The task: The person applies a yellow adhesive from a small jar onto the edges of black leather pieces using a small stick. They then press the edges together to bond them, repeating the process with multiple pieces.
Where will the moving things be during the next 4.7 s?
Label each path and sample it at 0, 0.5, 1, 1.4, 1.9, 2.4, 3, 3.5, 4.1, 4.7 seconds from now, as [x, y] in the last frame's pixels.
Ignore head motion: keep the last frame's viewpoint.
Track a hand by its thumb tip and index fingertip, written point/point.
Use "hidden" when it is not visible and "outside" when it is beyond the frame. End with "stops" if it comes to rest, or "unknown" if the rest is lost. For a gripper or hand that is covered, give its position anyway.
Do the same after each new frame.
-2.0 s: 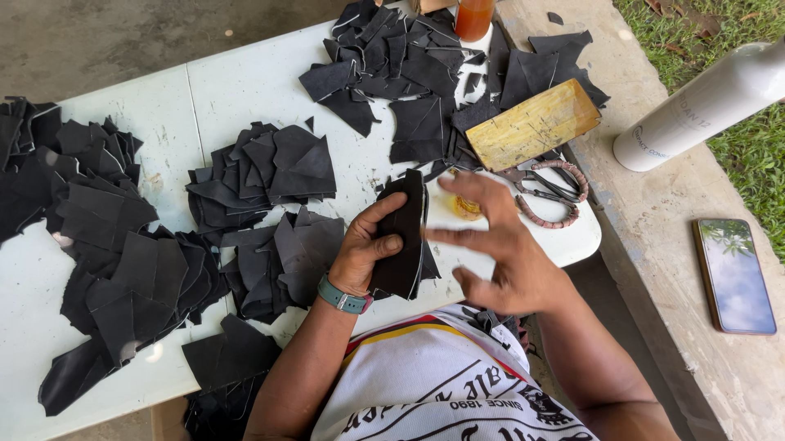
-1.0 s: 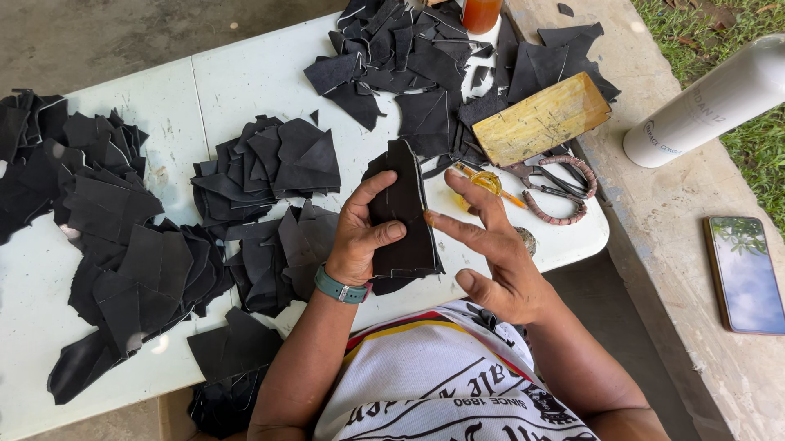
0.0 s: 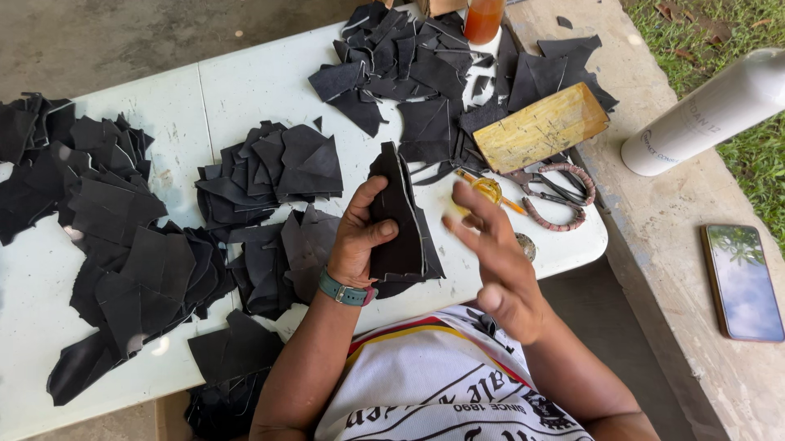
black leather piece: [397, 214] [401, 235] [401, 231] [400, 236] [392, 206] [392, 215] [383, 214] [388, 212] [402, 216] [397, 210]
left hand: [395, 228]/[388, 182] [398, 251]/[400, 202] [396, 243]/[394, 195] [396, 250]/[397, 200] [387, 220]/[379, 192] [390, 230]/[385, 194] [378, 228]/[374, 196] [385, 224]/[377, 196] [397, 227]/[391, 196] [391, 219]/[380, 193]
right hand: [475, 300]/[443, 226] [440, 233]/[433, 168] [438, 269]/[426, 214] [440, 239]/[436, 185] [421, 284]/[451, 196] [415, 281]/[418, 203] [477, 216]/[479, 189] [477, 222]/[478, 190] [449, 272]/[430, 228] [444, 261]/[449, 219]

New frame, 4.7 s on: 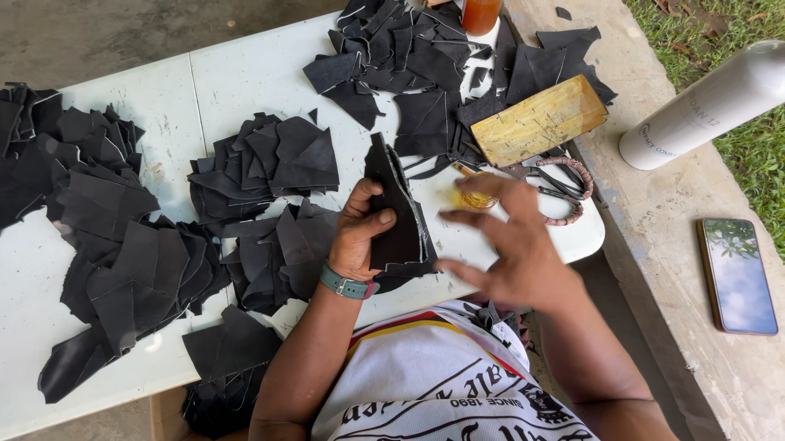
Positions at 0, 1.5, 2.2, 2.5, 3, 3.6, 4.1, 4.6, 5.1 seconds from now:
black leather piece: [396, 206] [390, 205] [385, 205] [385, 203] [387, 201] [396, 209] [396, 227] [399, 248] [290, 199]
left hand: [390, 216]/[379, 188] [389, 214]/[378, 184] [384, 214]/[376, 184] [383, 212]/[374, 183] [393, 206]/[384, 177] [391, 216]/[383, 181] [391, 232]/[387, 187] [394, 255]/[401, 211] [293, 206]/[283, 164]
right hand: [445, 259]/[450, 216] [446, 277]/[426, 236] [470, 304]/[440, 246] [447, 306]/[423, 262] [447, 278]/[496, 215] [465, 283]/[437, 217] [438, 286]/[425, 231] [437, 255]/[427, 203] [536, 217]/[584, 158]

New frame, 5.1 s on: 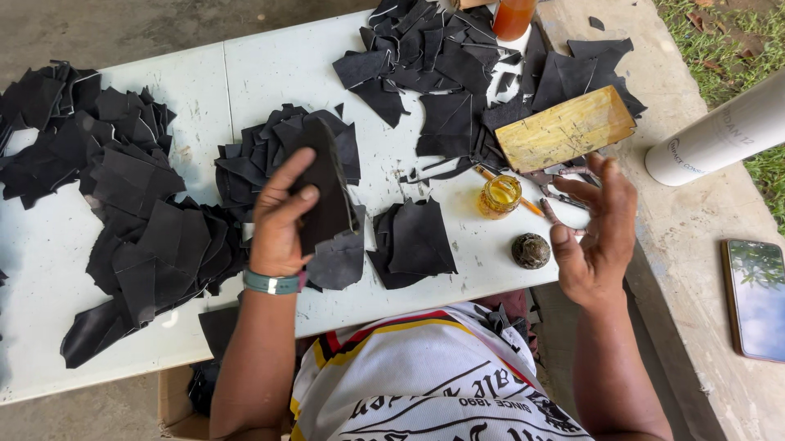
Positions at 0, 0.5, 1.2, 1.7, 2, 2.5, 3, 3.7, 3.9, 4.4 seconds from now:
black leather piece: [324, 184] [437, 227] [462, 234] stops
black leather piece: [445, 124] [445, 124] [445, 124] [458, 117] [456, 114] [440, 85] [493, 198] [450, 194] [448, 196] [445, 198]
left hand: [316, 195]/[309, 154] [432, 232]/[428, 199] [459, 174]/[460, 132] [451, 155]/[455, 120] [455, 146]/[455, 127] [411, 92]/[408, 95] [470, 255]/[455, 192] [430, 187]/[418, 186] [428, 188]/[416, 187] [448, 217]/[455, 186]
right hand: [558, 224]/[612, 168] [557, 230]/[622, 175] [566, 231]/[630, 175] [579, 230]/[643, 177] [578, 231]/[641, 180] [585, 211]/[661, 167] [489, 203]/[568, 137] [487, 194]/[536, 138] [486, 200]/[526, 138] [487, 205]/[529, 137]

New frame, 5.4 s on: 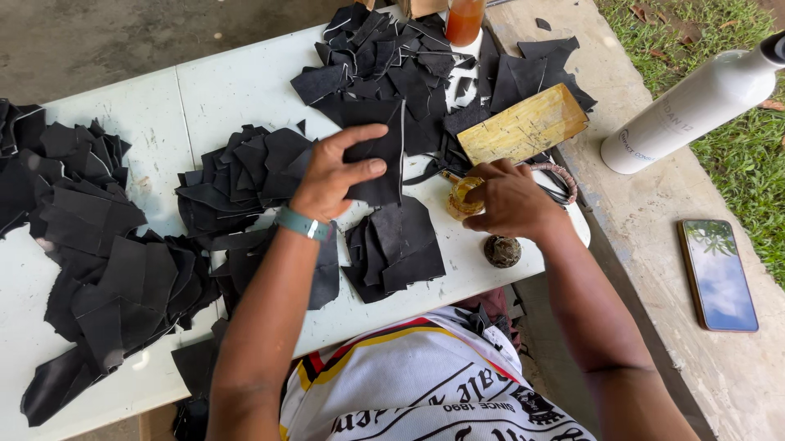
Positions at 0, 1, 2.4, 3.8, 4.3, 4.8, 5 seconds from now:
black leather piece: [373, 152] [415, 226] [398, 232] [385, 239] [374, 233] [381, 228] [377, 210]
left hand: [384, 172]/[385, 134] [411, 237]/[422, 196] [392, 245]/[402, 203] [380, 250]/[383, 213] [374, 243]/[373, 207] [381, 237]/[378, 210] [383, 225]/[378, 196]
right hand: [464, 228]/[464, 206] [484, 157]/[435, 118] [467, 201]/[431, 170] [479, 203]/[453, 166] [474, 216]/[467, 199] [475, 209]/[470, 190] [464, 216]/[472, 173]

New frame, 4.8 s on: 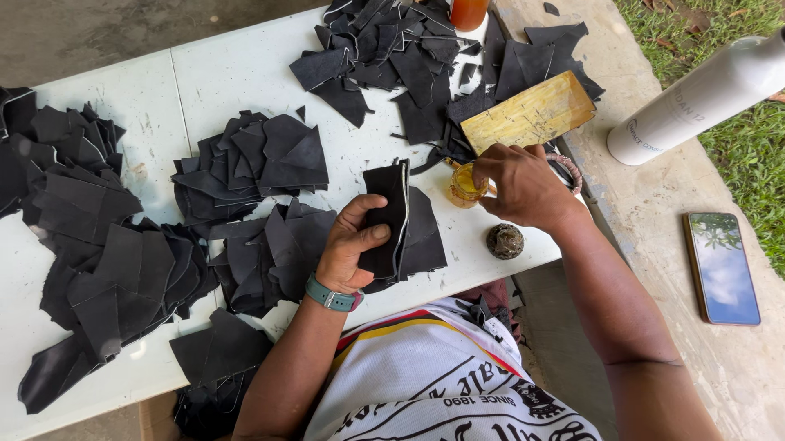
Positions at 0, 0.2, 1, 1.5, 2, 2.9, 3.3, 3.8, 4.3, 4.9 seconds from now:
black leather piece: [384, 220] [381, 203] [388, 186] [380, 181] [392, 200] [394, 206] [397, 232] [400, 239] [395, 221] [349, 190]
left hand: [384, 230]/[381, 203] [386, 218]/[381, 188] [405, 205]/[394, 173] [390, 201]/[380, 167] [390, 217]/[386, 183] [390, 220]/[390, 184] [390, 247]/[399, 205] [389, 255]/[399, 212] [390, 237]/[396, 196] [346, 201]/[343, 161]
right hand: [480, 203]/[475, 183] [470, 210]/[479, 166] [463, 275]/[430, 199] [445, 280]/[428, 228] [426, 246]/[418, 189] [430, 316]/[406, 274] [433, 247]/[424, 196] [461, 239]/[451, 183] [447, 250]/[430, 197] [451, 317]/[423, 272]

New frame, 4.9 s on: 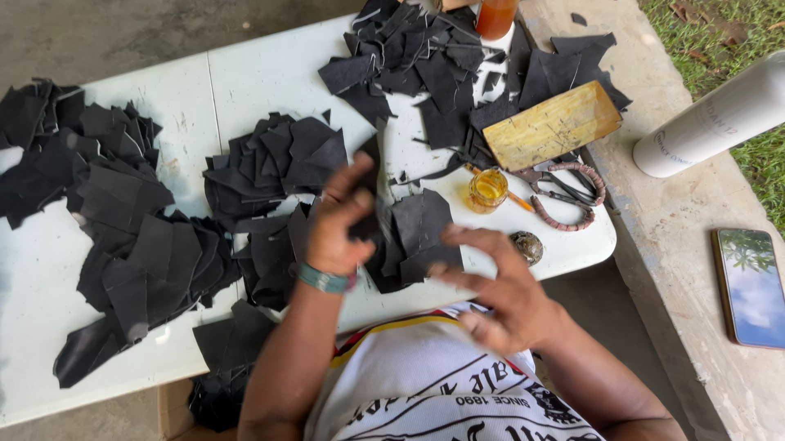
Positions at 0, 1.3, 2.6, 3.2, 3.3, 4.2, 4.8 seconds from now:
black leather piece: [369, 190] [306, 228] [448, 244] stops
black leather piece: [444, 125] [444, 125] [444, 125] [470, 107] [469, 109] [482, 68] [467, 134]
left hand: [366, 200]/[364, 162] [308, 234]/[308, 202] [452, 151]/[454, 116] [451, 142]/[448, 119] [450, 142]/[442, 128] [450, 102]/[443, 102] [440, 205]/[408, 160]
right hand: [465, 316]/[438, 271] [381, 266]/[378, 195] [546, 179]/[602, 128] [578, 185]/[642, 136] [578, 183]/[641, 134] [556, 148]/[616, 103] [467, 175]/[539, 105]

